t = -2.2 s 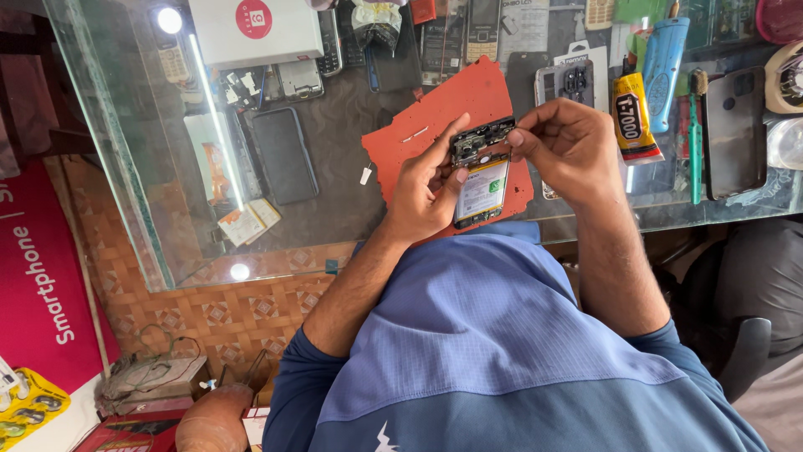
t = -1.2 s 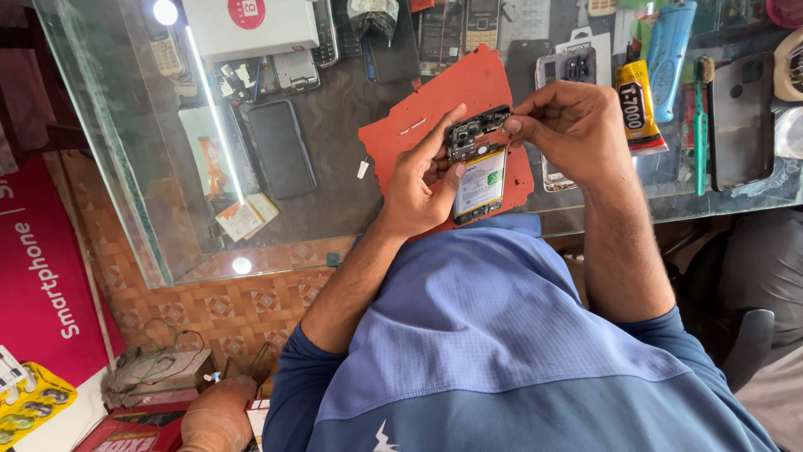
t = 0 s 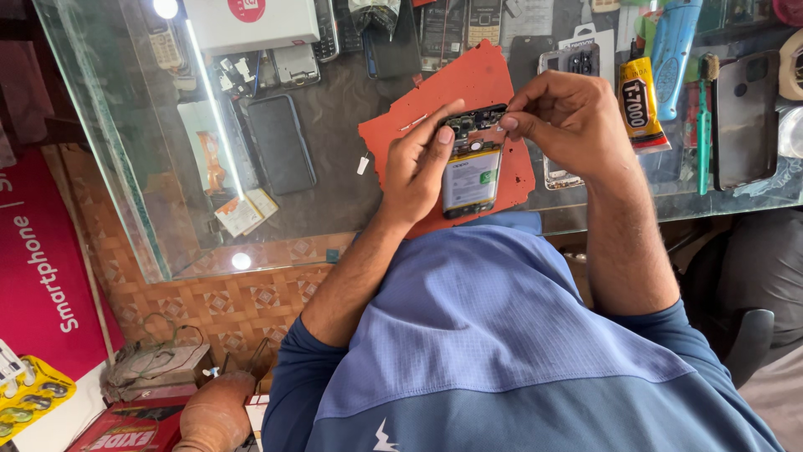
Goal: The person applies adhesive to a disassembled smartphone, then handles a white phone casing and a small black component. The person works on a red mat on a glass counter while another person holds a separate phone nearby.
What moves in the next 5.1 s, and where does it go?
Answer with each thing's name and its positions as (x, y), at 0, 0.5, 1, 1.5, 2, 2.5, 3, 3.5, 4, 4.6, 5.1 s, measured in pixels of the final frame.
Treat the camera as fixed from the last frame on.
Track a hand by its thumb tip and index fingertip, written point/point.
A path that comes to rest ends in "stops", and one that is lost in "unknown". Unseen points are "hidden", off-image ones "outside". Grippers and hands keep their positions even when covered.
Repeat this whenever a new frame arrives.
opened smartphone with exposed battery: (473, 162) (462, 164) (445, 163) (443, 162) (459, 159) (462, 164) (462, 167) stops
phone motherboard with copper shield: (474, 131) (461, 127) (443, 127) (439, 127) (458, 123) (459, 126) (461, 131) (456, 131) (457, 138) stops
left hand: (447, 133)/(460, 107) (478, 158)/(458, 109) (459, 146)/(436, 101) (455, 153)/(431, 103) (455, 150)/(440, 95) (441, 139)/(447, 99) (442, 137)/(454, 111) (438, 132)/(452, 113) (432, 127)/(448, 112) (443, 138)/(453, 114) (449, 142)/(451, 115)
right hand: (506, 120)/(512, 110) (496, 116)/(495, 109) (474, 111)/(475, 105) (467, 110)/(467, 106) (485, 105)/(489, 97) (483, 110)/(495, 104) (482, 111)/(495, 100) (475, 114)/(489, 95) (476, 125)/(487, 119) (476, 120)/(491, 118) (475, 120)/(499, 107)

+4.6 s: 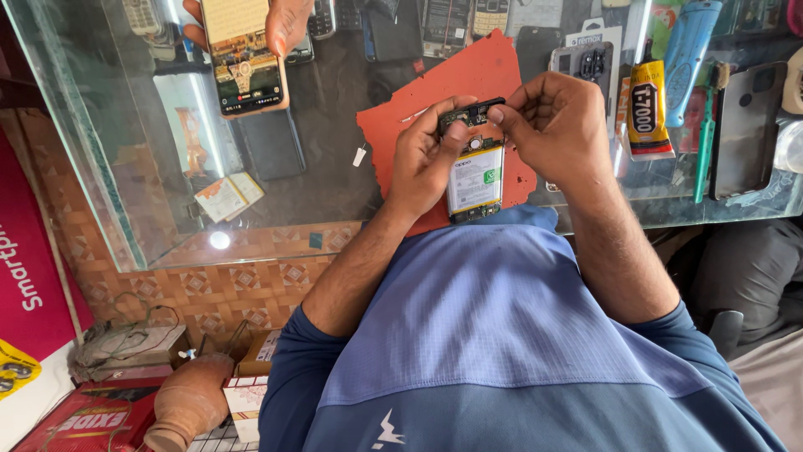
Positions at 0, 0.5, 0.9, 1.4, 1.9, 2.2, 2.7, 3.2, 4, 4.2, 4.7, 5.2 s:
left hand: (461, 127)/(471, 102) (465, 132)/(468, 103) (465, 133)/(458, 87) (431, 164)/(461, 101) (445, 151)/(456, 98) (450, 151)/(447, 94) (454, 155)/(449, 92) (456, 154)/(456, 95) (454, 150)/(455, 90) (453, 151)/(456, 91) (455, 153)/(463, 96) (452, 150)/(460, 102)
right hand: (495, 110)/(511, 109) (493, 111)/(518, 98) (498, 128)/(503, 112) (498, 126)/(507, 112) (503, 122)/(503, 102) (507, 123)/(506, 95) (490, 119)/(493, 90) (503, 118)/(500, 98) (493, 126)/(491, 99) (495, 123)/(500, 102) (502, 108)/(507, 96) (516, 119)/(520, 108)

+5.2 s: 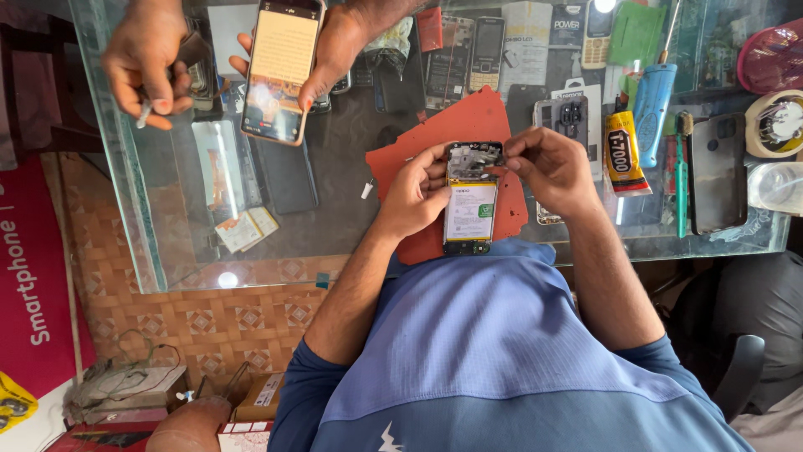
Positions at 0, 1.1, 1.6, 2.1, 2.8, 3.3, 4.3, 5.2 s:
phone motherboard with copper shield: (476, 162) (505, 215) stops
left hand: (452, 187)/(459, 147) (443, 186)/(447, 166) (451, 184)/(447, 180) (451, 182)/(449, 183) (452, 176)/(453, 175) stops
right hand: (508, 161)/(511, 152) (471, 179)/(474, 147) stops

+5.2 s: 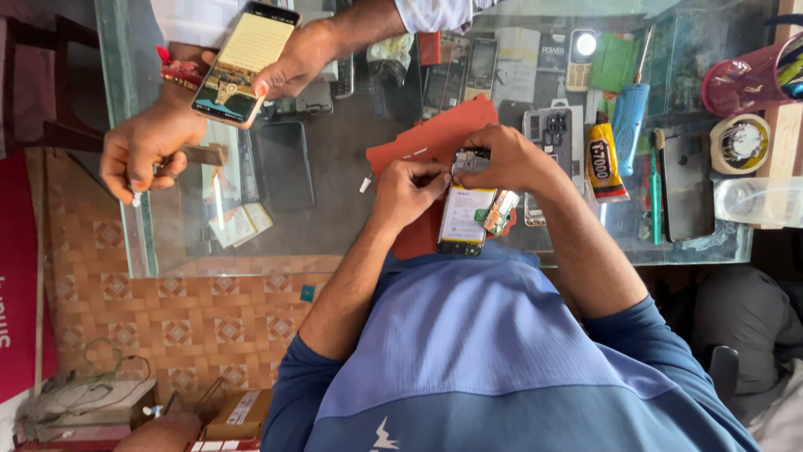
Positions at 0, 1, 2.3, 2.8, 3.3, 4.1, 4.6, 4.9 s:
phone motherboard with copper shield: (499, 211) (499, 211) (499, 211) (498, 211) (507, 199) (513, 176) (507, 157) (500, 151)
left hand: (447, 177)/(448, 173) (447, 181)/(450, 174) (455, 197)/(453, 179) (452, 193)/(444, 174) (451, 191)/(450, 168) (448, 188)/(448, 165) stops
right hand: (463, 180)/(465, 156) (460, 184)/(465, 162) (461, 182)/(466, 156) (500, 240)/(508, 184) (516, 205)/(516, 191) (529, 176)/(523, 168) (501, 175)/(523, 142) (501, 174)/(522, 138)

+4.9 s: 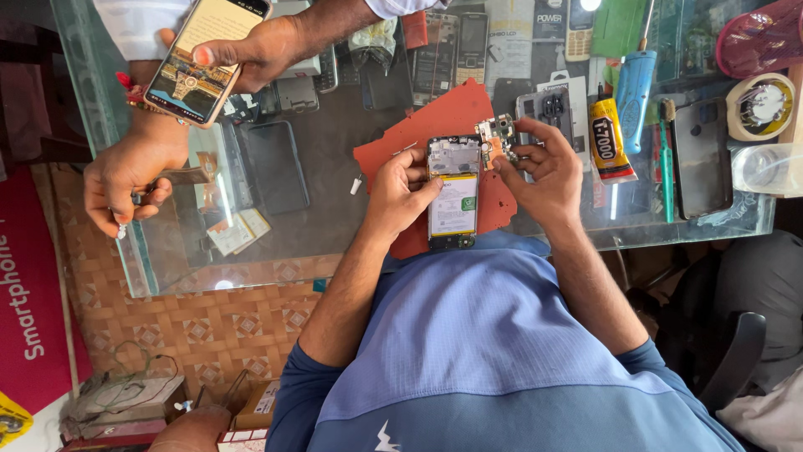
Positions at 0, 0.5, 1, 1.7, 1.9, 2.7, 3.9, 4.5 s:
phone motherboard with copper shield: (497, 141) (488, 147) (463, 150) (458, 157) (458, 158) stops
right hand: (499, 164)/(520, 125) (504, 159)/(511, 153) (491, 152)/(491, 139) (486, 149)/(483, 138) (484, 150)/(480, 142) (484, 152)/(483, 145) (478, 153)/(481, 147) (477, 156)/(490, 147)

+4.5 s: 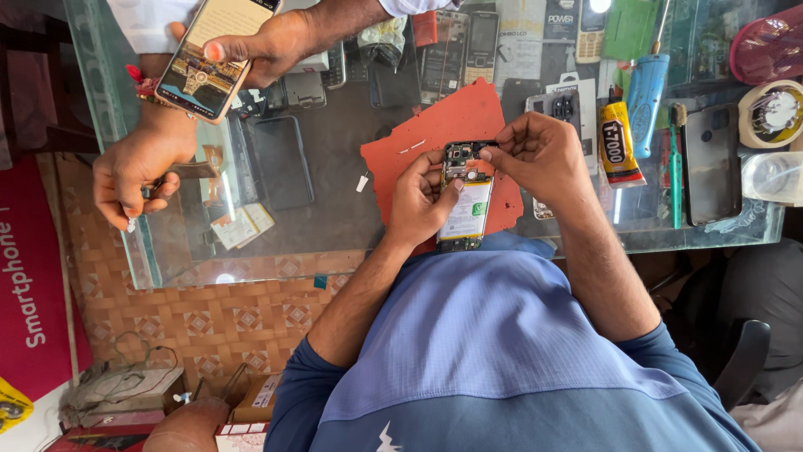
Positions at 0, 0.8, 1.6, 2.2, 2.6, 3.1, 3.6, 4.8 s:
opened smartphone with exposed battery: (467, 196) (469, 199) (470, 201) (472, 187) (474, 187) (475, 189) (483, 191) (461, 184)
phone motherboard with copper shield: (469, 162) (470, 167) (472, 172) (468, 160) (468, 158) (470, 160) (488, 175) (461, 156)
left hand: (460, 183)/(456, 156) (463, 177)/(460, 171) (461, 181)/(457, 176) (454, 173)/(448, 168) (452, 173)/(445, 169) (453, 175)/(447, 171) (475, 188)/(471, 179) (447, 168)/(441, 165)
right hand: (487, 153)/(501, 144) (485, 156)/(502, 142) (501, 179)/(508, 173) (504, 180)/(503, 164) (512, 184)/(503, 165) (506, 176)/(509, 175) (483, 185)/(486, 145) (478, 182)/(480, 156)

